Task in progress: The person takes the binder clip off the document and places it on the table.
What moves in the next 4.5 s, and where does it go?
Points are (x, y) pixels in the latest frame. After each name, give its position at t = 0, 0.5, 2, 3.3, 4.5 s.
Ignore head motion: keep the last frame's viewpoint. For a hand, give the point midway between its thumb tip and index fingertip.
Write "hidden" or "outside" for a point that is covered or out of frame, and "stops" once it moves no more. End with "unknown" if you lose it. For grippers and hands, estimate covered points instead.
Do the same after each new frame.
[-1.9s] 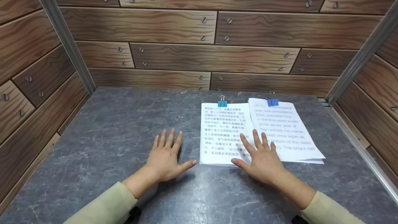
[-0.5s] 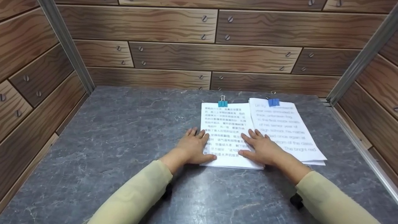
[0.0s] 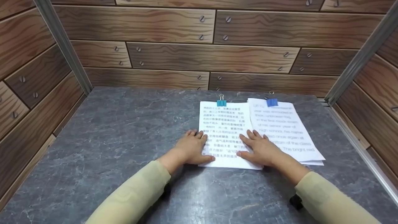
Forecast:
paper stack with Chinese text: (227, 134) (226, 137) (214, 164) hidden (216, 163)
teal binder clip: (221, 103) (220, 105) (207, 124) stops
right hand: (243, 145) (244, 149) (233, 177) (235, 131) (233, 127)

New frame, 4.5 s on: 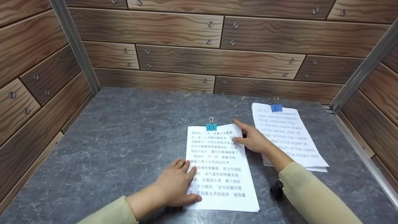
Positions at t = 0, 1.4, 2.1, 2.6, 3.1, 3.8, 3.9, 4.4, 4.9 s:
paper stack with Chinese text: (219, 166) (219, 166) (219, 165) (218, 169) (216, 179) (216, 181) stops
teal binder clip: (211, 126) (211, 126) (211, 123) (210, 123) (205, 131) (203, 135) stops
right hand: (237, 131) (238, 133) (240, 131) (240, 132) (239, 139) (238, 143) stops

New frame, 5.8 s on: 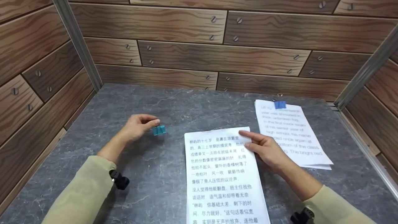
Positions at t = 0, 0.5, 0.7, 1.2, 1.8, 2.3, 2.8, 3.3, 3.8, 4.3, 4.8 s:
paper stack with Chinese text: (224, 177) (225, 176) (225, 176) (225, 176) (225, 174) (223, 168) (221, 164) (222, 165) (221, 165) (219, 163) (202, 152)
teal binder clip: (159, 130) (144, 136) stops
left hand: (166, 123) (152, 129) (151, 129) (151, 129) (151, 128) (155, 121) (184, 146) (206, 174) (210, 183) (209, 183) (192, 171)
right hand: (245, 140) (247, 140) (247, 140) (247, 140) (247, 138) (246, 131) (244, 130) (243, 158) (248, 187) (244, 185) (227, 172)

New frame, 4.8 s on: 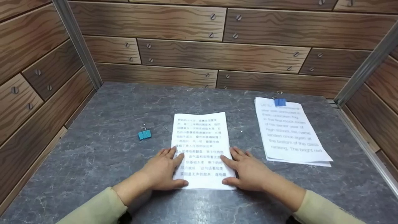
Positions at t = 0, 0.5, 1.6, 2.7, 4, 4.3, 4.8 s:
paper stack with Chinese text: (202, 149) (187, 140) (182, 138) stops
paper stack with English text: (289, 131) (289, 131) (289, 131) (288, 132) (280, 135) (273, 138) (259, 148)
blue binder clip: (280, 102) (280, 102) (280, 102) (280, 102) (274, 105) (266, 107) (255, 113)
left hand: (192, 169) (179, 159) (175, 157) (254, 149) (269, 175) (260, 180) (242, 193)
right hand: (227, 169) (212, 159) (210, 154) (296, 144) (300, 157) (291, 161) (277, 172)

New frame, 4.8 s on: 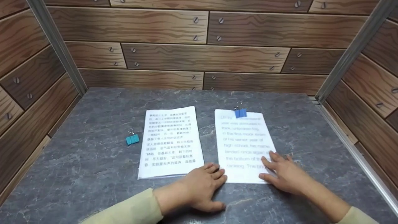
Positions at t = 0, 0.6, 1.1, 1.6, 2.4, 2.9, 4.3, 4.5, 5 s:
paper stack with English text: (246, 146) (234, 157) (232, 159) (233, 159) (233, 159) (233, 158) (238, 162) (236, 165) (233, 172)
blue binder clip: (241, 113) (229, 121) (228, 121) (228, 121) (228, 121) (228, 121) (236, 118) (237, 120) (238, 125)
left hand: (232, 191) (218, 206) (222, 175) (213, 130) (219, 135) (221, 130) (221, 125) (220, 127) (218, 132)
right hand: (264, 169) (255, 181) stops

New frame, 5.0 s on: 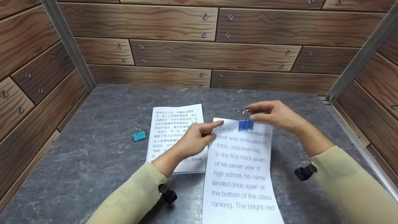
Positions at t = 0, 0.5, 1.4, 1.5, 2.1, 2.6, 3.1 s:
paper stack with English text: (241, 171) (239, 173) (239, 172) (239, 171) (245, 162) stops
blue binder clip: (246, 124) (247, 126) (249, 120) (253, 116) (278, 122) (285, 129) (284, 132)
right hand: (252, 116) (249, 117) (252, 115) (257, 111) (282, 115) (289, 123) (288, 126)

